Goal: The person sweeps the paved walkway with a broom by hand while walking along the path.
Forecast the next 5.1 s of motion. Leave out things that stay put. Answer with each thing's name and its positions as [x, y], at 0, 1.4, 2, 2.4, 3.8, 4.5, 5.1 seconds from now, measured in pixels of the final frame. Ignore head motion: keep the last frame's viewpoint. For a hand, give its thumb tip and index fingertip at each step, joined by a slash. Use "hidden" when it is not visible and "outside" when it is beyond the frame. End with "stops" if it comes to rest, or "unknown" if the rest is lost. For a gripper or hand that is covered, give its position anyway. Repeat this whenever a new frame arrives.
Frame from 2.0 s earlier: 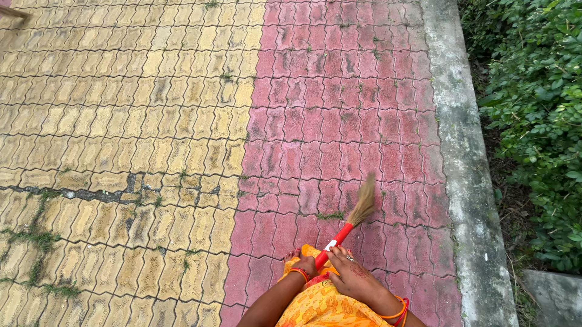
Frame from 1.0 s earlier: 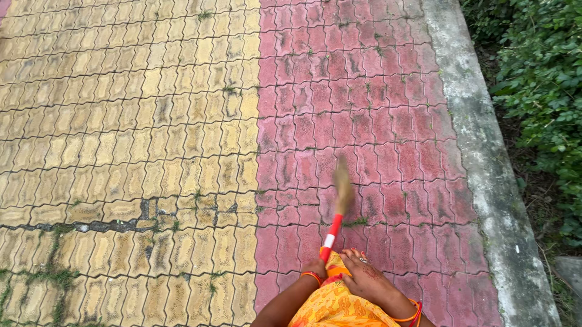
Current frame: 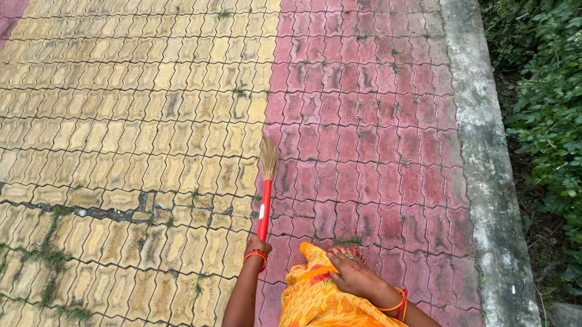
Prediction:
grass broom with red handle: [266, 189] [290, 160] [358, 174] [278, 127] [268, 122] [386, 145] [290, 100]
left hand: [262, 238]/[260, 244] [306, 201]/[301, 205] [318, 208]/[317, 195] [280, 175]/[275, 179] [287, 155]/[285, 162] [348, 175]/[339, 174] [308, 135]/[306, 140]
right hand: [332, 275]/[331, 252] [365, 229]/[367, 212] [340, 205]/[340, 191] [333, 199]/[335, 184] [352, 173]/[352, 162] [369, 156]/[366, 147] [371, 148]/[369, 137]

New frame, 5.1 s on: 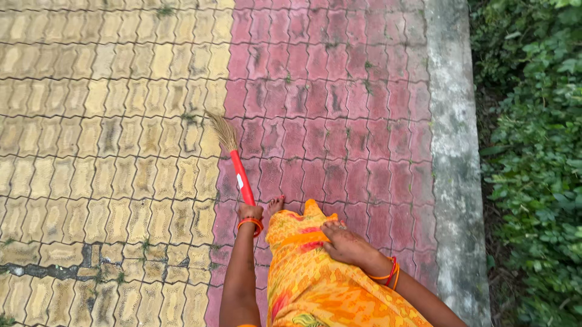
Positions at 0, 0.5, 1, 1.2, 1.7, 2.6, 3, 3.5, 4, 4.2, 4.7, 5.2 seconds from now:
grass broom with red handle: [237, 163] [345, 190] [252, 122] [226, 125] [312, 156] [234, 117] [342, 132] [279, 93] [289, 94] [338, 110] [292, 75] [259, 66]
left hand: [260, 207]/[258, 210] [311, 226]/[305, 215] [249, 190]/[244, 189] [244, 171]/[245, 175] [285, 194]/[278, 184] [252, 155]/[253, 160] [314, 166]/[311, 161] [279, 151]/[270, 151] [294, 142]/[285, 141] [319, 150]/[314, 150] [271, 131]/[261, 129] [267, 106]/[261, 107]
right hand: [325, 244]/[325, 224] [310, 227]/[311, 209] [301, 212]/[305, 195] [298, 207]/[303, 191] [287, 203]/[293, 188] [306, 184]/[309, 169] [320, 177]/[322, 164] [333, 170]/[332, 156] [339, 157]/[342, 144] [331, 150]/[334, 140] [320, 139]/[323, 129] [312, 133]/[316, 125]

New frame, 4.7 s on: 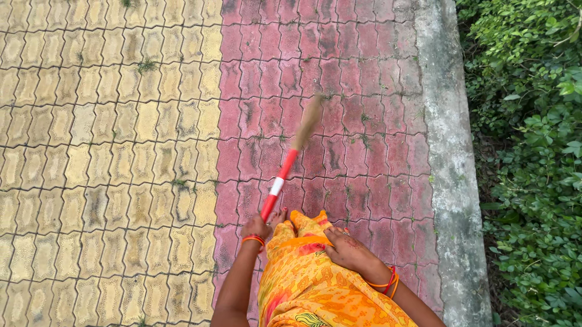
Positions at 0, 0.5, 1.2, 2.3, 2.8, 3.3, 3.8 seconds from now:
grass broom with red handle: [290, 160] [255, 151] [298, 161] [349, 162] [254, 100] [330, 112] [342, 95]
left hand: [271, 225]/[260, 220] [265, 196]/[259, 194] [255, 210]/[254, 202] [306, 186]/[305, 187] [269, 157]/[262, 160] [320, 155]/[313, 150] [303, 140]/[298, 129]
right hand: [327, 248]/[328, 230] [317, 242]/[320, 226] [290, 222]/[296, 207] [321, 180]/[321, 167] [335, 168]/[332, 155] [336, 154]/[337, 143] [329, 148]/[331, 137]

